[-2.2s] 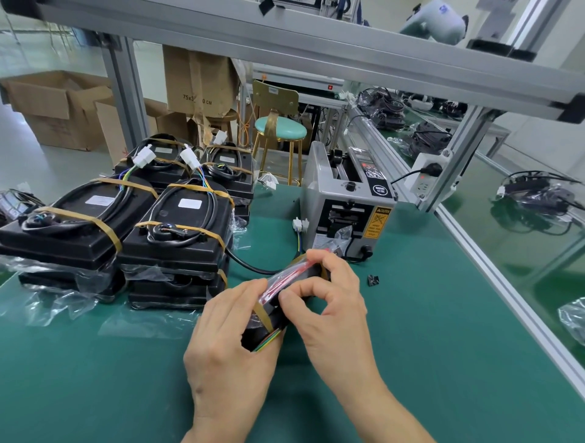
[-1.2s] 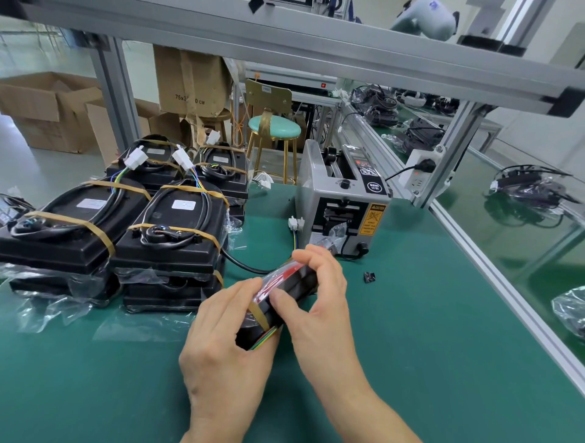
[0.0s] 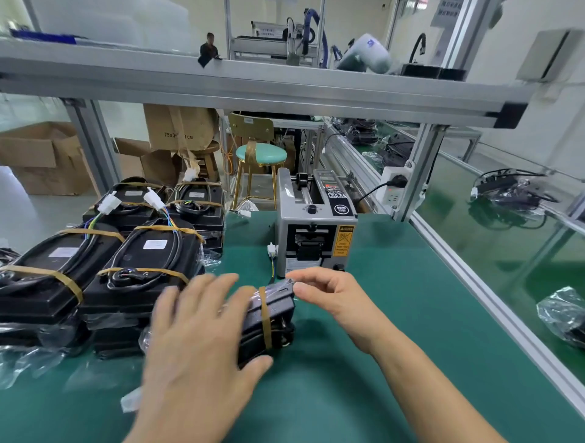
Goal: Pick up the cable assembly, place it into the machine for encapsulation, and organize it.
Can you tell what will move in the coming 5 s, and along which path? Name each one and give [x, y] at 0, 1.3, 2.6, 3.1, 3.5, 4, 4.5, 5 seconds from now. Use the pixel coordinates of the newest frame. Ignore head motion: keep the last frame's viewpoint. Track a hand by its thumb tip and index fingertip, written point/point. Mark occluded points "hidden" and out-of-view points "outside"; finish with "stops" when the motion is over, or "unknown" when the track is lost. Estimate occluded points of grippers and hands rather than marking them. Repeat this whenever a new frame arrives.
black cable assembly unit with rubber bands: [251, 324] [267, 323] [267, 318] [270, 318] [270, 319] [263, 321] [243, 318] [226, 309]
left hand: [269, 370]/[245, 303] [293, 330]/[282, 271] [279, 350]/[268, 301] [277, 349]/[269, 303] [278, 357]/[270, 307] [286, 352]/[278, 294] [229, 357]/[202, 267] [243, 362]/[224, 277]
right hand: [292, 289]/[285, 281] [315, 239]/[319, 243] [284, 292]/[282, 304] [290, 296]/[290, 307] [288, 290]/[292, 278] [298, 302]/[301, 289] [267, 325]/[271, 246] [288, 310]/[276, 245]

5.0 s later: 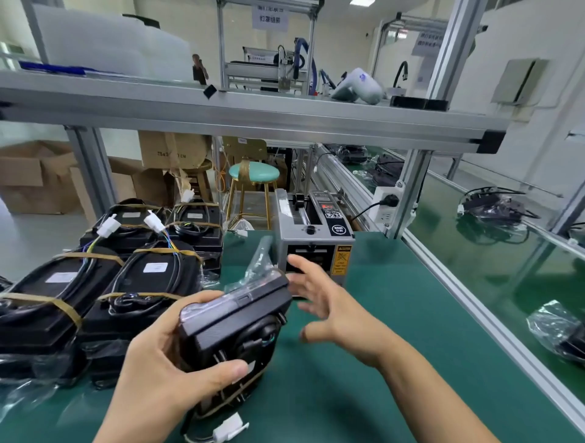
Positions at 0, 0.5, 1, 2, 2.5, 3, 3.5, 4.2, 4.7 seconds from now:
black cable assembly unit with rubber bands: [235, 333] [237, 323] [239, 320] [246, 325] [245, 325] [244, 326] [241, 327] [245, 327] [250, 329]
left hand: [252, 388]/[232, 301] [257, 366]/[239, 305] [258, 359]/[242, 303] [267, 358]/[245, 302] [266, 358]/[242, 301] [265, 358]/[242, 303] [264, 359]/[240, 303] [267, 361]/[244, 305] [270, 361]/[248, 305]
right hand: [292, 332]/[279, 267] [314, 252]/[314, 258] [314, 260]/[320, 263] [263, 300]/[256, 303] [263, 299]/[252, 301] [262, 300]/[253, 303] [257, 299]/[253, 307] [260, 303]/[258, 315] [265, 292]/[286, 268]

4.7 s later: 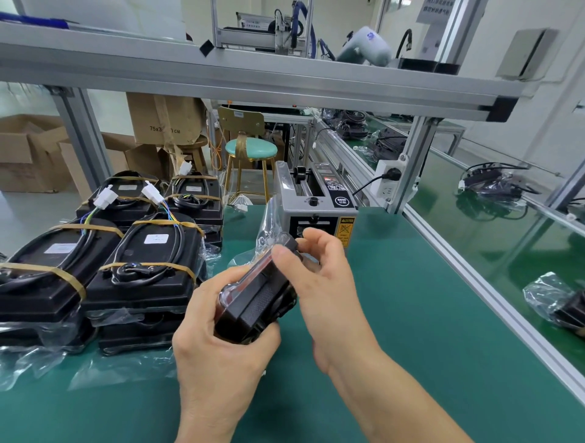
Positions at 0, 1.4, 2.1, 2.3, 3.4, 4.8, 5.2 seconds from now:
black cable assembly unit with rubber bands: [256, 295] [265, 308] [260, 307] [260, 309] [248, 315] stops
left hand: [277, 325]/[254, 271] [253, 348]/[243, 290] [279, 349]/[240, 310] [273, 354]/[242, 313] [273, 337]/[239, 305] [277, 340]/[242, 308] [274, 344]/[241, 312]
right hand: [270, 259]/[291, 235] [294, 319]/[279, 287] [318, 230]/[320, 234] [315, 230]/[324, 235] [244, 311]/[245, 321] [258, 306]/[269, 277] [242, 323]/[250, 291]

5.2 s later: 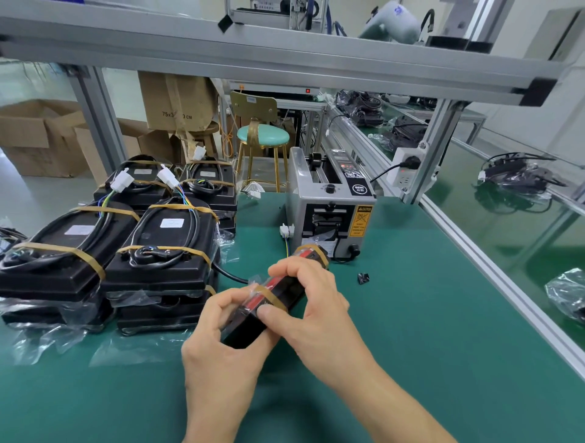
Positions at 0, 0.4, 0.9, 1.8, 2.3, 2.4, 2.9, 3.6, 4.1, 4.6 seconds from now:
black cable assembly unit with rubber bands: [268, 301] [276, 298] [300, 283] [299, 284] [299, 285] [299, 286] [298, 286] [299, 286] [298, 286] [293, 295]
left hand: [291, 330]/[258, 297] [263, 329]/[243, 281] [298, 318]/[304, 277] [304, 320]/[306, 282] [305, 300]/[304, 271] [303, 304]/[304, 274] [302, 306]/[304, 276] [296, 316]/[302, 281] [300, 322]/[299, 264] [297, 308]/[293, 265]
right hand: [259, 308]/[268, 277] [321, 277]/[308, 252] [340, 244]/[335, 241] [333, 213]/[335, 217] [315, 262]/[314, 270] [314, 262]/[313, 270] [313, 266]/[313, 278] [308, 265]/[313, 252] [312, 260]/[313, 258] [340, 277]/[334, 248]

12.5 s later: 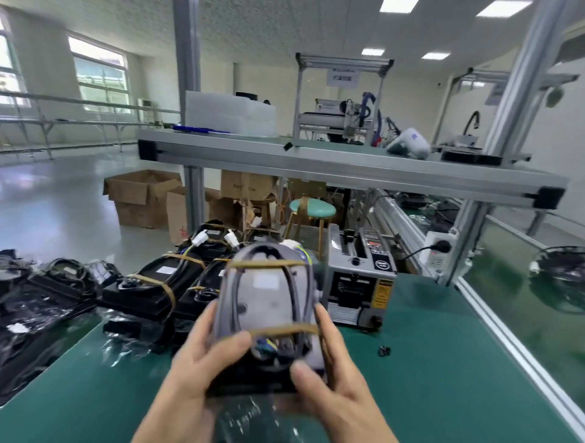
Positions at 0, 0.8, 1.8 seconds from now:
black cable assembly unit with rubber bands: [268, 320] [225, 256] [225, 265]
left hand: [257, 361]/[252, 296] [206, 273]/[210, 252] [212, 275]/[208, 253]
right hand: [299, 351]/[320, 287] [233, 265]/[260, 247] [233, 272]/[259, 254]

